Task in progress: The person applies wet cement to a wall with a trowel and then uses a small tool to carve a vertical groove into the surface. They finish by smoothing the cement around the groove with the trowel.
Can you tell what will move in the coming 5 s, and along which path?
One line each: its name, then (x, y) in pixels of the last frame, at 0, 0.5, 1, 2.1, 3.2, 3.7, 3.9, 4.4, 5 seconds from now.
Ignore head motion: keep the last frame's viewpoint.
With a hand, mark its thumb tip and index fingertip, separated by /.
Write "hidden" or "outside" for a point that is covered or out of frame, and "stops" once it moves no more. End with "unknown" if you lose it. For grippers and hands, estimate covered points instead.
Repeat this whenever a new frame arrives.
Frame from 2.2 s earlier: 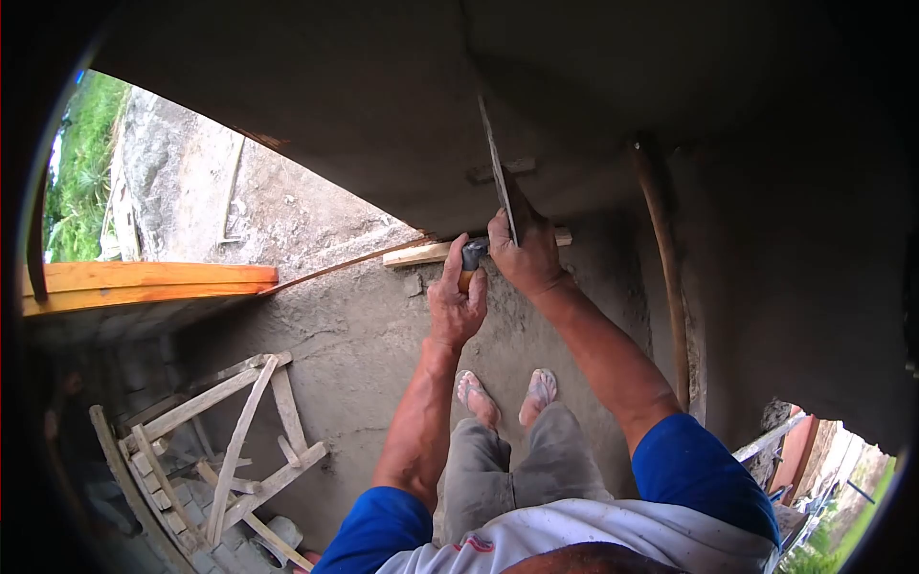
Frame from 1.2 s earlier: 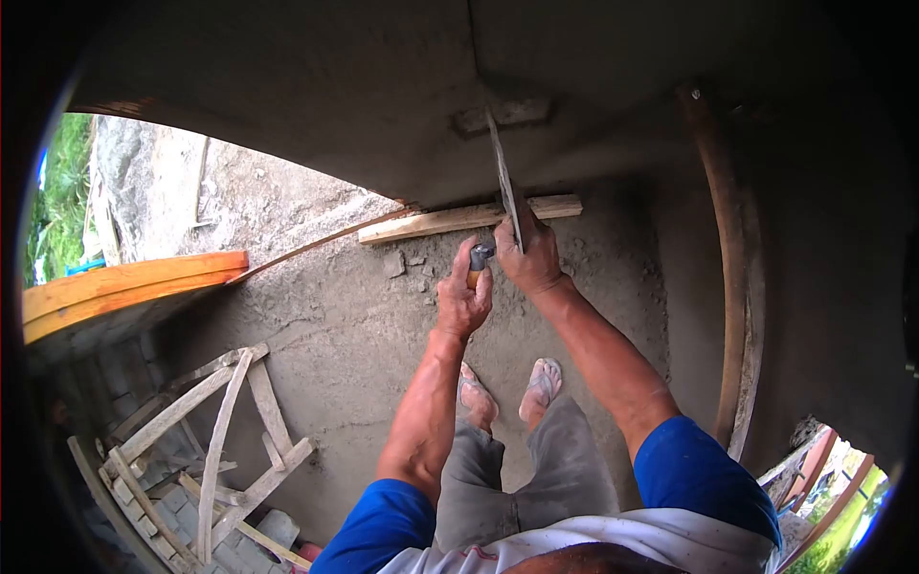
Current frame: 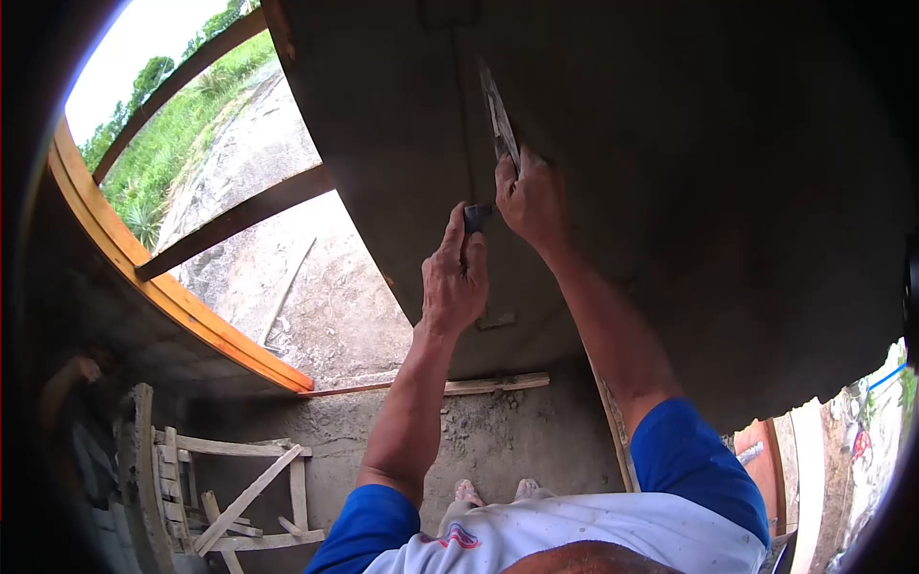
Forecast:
pointed steel trowel with yellow handle: (505, 136) (501, 102) (498, 107) (503, 217) (502, 288) (503, 319) (504, 327) (504, 346) (498, 371)
left hand: (473, 240)/(459, 208) (468, 201)/(453, 179) (466, 199)/(456, 181) (480, 287)/(475, 269) (486, 338)/(483, 322) (490, 361)/(486, 346) (492, 367)/(489, 353) (494, 379)/(491, 366) (488, 417)/(483, 407)
right hand: (504, 158)/(507, 159) (504, 121)/(504, 116) (498, 125)/(502, 124) (501, 232)/(503, 220) (504, 299)/(504, 280) (504, 329)/(504, 313) (504, 336)/(504, 325) (504, 356)/(506, 341) (498, 386)/(503, 375)

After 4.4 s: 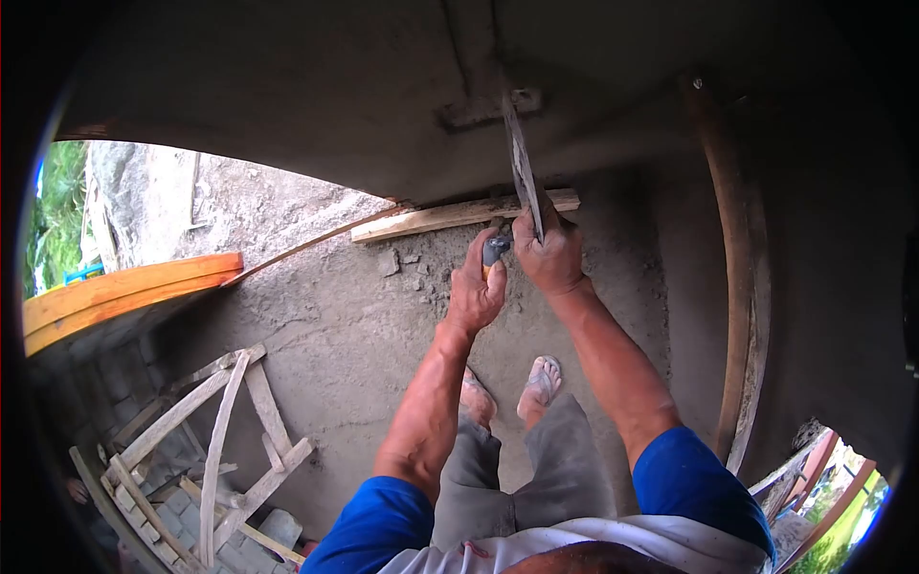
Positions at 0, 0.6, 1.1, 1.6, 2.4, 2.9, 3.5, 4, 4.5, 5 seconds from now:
pointed steel trowel with yellow handle: (524, 179) (526, 317) hidden hidden hidden hidden hidden hidden hidden hidden
left hand: (499, 263)/(488, 228) (496, 442)/(480, 409) unknown
right hand: (527, 210)/(532, 171) (531, 388)/(546, 340) unknown

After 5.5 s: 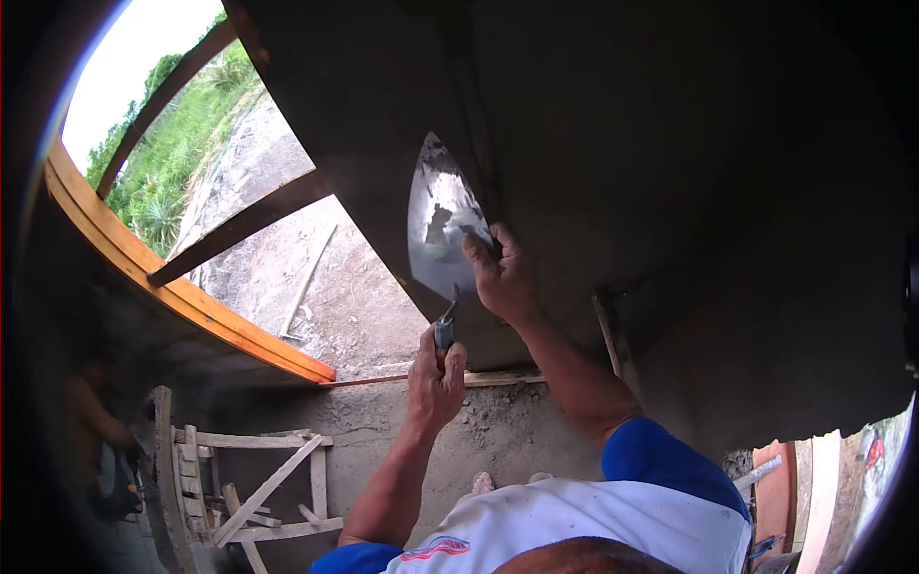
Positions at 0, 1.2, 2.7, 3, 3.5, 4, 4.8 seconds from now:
pointed steel trowel with yellow handle: (444, 247) (502, 170) (531, 239) (534, 250) (531, 298) (448, 270) (453, 272)
left hand: (458, 345)/(448, 327) (500, 261)/(514, 277) (544, 309)/(550, 311) (546, 316)/(554, 320) (538, 361)/(543, 365) (484, 346)/(472, 346) (492, 348)/(480, 346)
right hand: (468, 245)/(469, 230) (516, 179)/(516, 134) (545, 252)/(536, 219) (544, 268)/(536, 239) (543, 304)/(542, 277) (464, 250)/(456, 258) (473, 255)/(457, 256)

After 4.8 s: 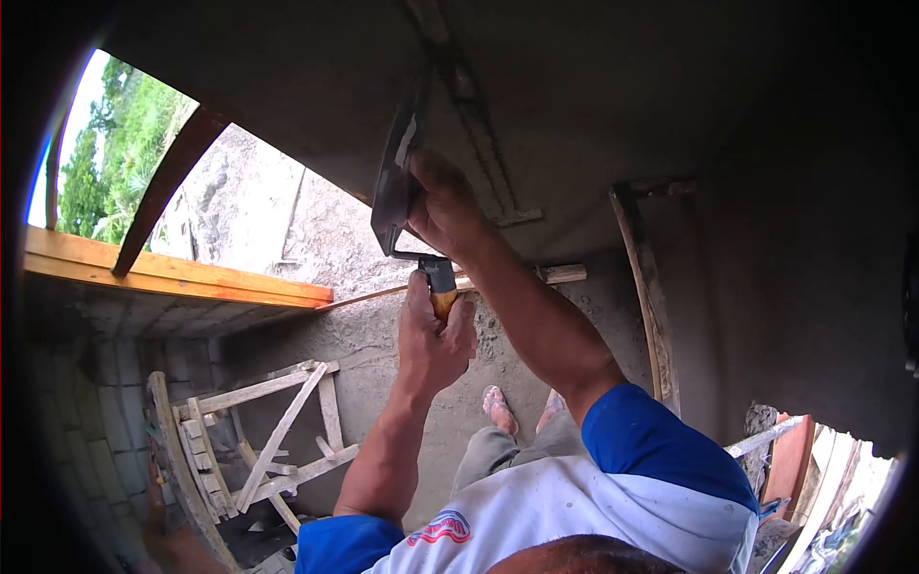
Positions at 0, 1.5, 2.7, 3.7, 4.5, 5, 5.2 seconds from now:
pointed steel trowel with yellow handle: (393, 189) (442, 224) (500, 237) (522, 198) (527, 213) (517, 269) (454, 255)
left hand: (466, 299)/(448, 297) (487, 301)/(473, 298) (493, 312)/(485, 307) (534, 270)/(525, 272) (534, 277)/(528, 279) (518, 345)/(520, 342) (487, 340)/(483, 332)
right hand: (423, 157)/(400, 162) (457, 199)/(440, 205) (503, 246)/(510, 229) (528, 221)/(526, 188) (535, 238)/(535, 207) (531, 280)/(537, 259) (483, 246)/(482, 246)

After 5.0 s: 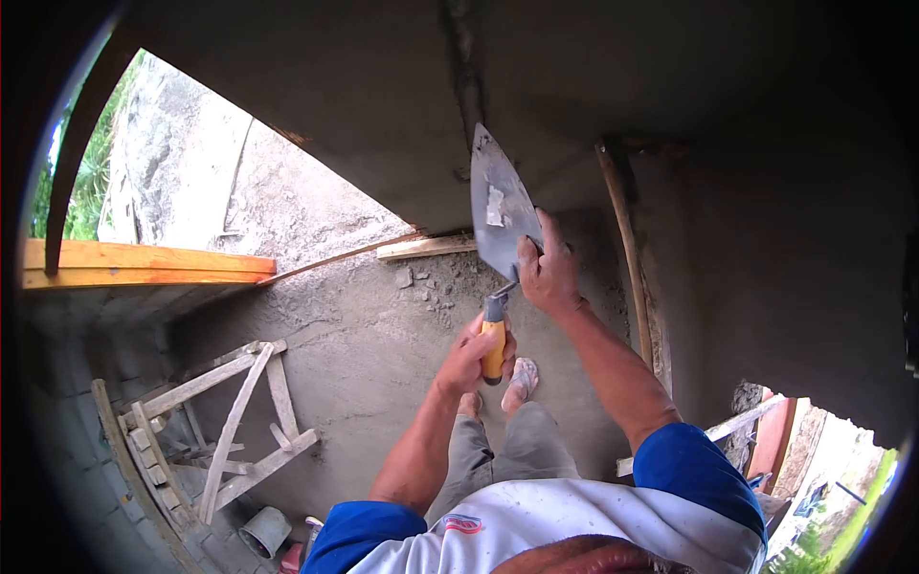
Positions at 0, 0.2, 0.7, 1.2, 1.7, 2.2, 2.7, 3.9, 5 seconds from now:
pointed steel trowel with yellow handle: (501, 227) (419, 207) (413, 194) (423, 206) (422, 216) (433, 227) (440, 242) (441, 242) (454, 323)
left hand: (504, 326)/(505, 322) (467, 323)/(459, 311) (455, 282)/(437, 272) (456, 286)/(440, 277) (446, 286)/(434, 275) (449, 286)/(438, 275) (449, 300)/(438, 290) (446, 296)/(436, 285) (432, 422)/(411, 411)
right hand: (519, 242)/(527, 214) (457, 196)/(453, 197) (435, 164)/(423, 164) (447, 181)/(432, 182) (446, 193)/(432, 193) (450, 202)/(441, 201) (457, 217)/(443, 212) (459, 210)/(446, 204) (460, 387)/(498, 322)

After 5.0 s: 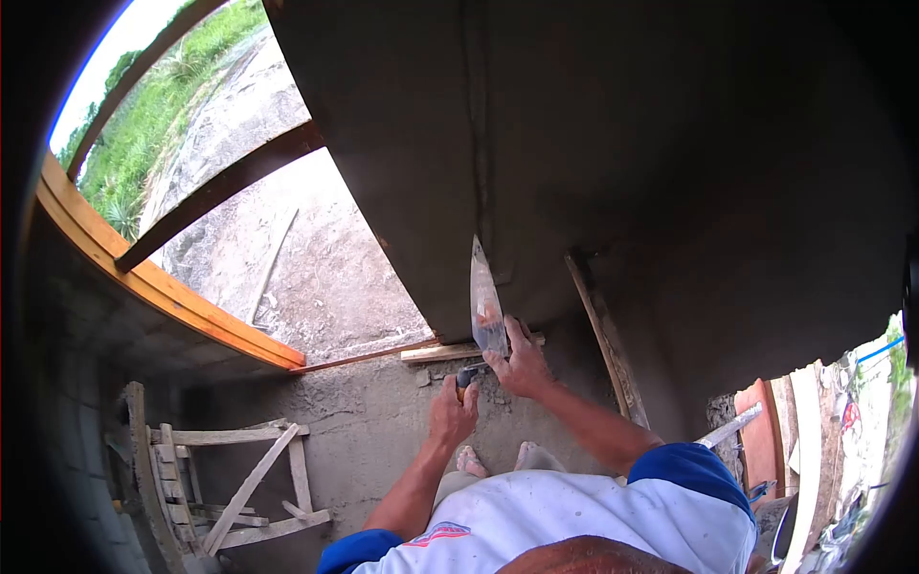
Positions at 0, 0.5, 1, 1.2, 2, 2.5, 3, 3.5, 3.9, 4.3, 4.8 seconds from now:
pointed steel trowel with yellow handle: (488, 319) (547, 89) (528, 78) (526, 109) (519, 181) (518, 203) (518, 258) outside outside outside hidden
left hand: (474, 383)/(461, 382) (529, 188)/(524, 212) (519, 169)/(519, 195) (519, 192)/(516, 214) (512, 261)/(506, 272) (513, 271)/(506, 283) (515, 333)/(500, 334) (486, 127)/(451, 55) outside outside outside
right hand: (492, 343)/(508, 314) (548, 100)/(555, 67) (533, 93)/(531, 61) (533, 119)/(530, 89) (526, 196)/(523, 172) (525, 217)/(524, 196) (523, 275)/(526, 251) outside outside unknown

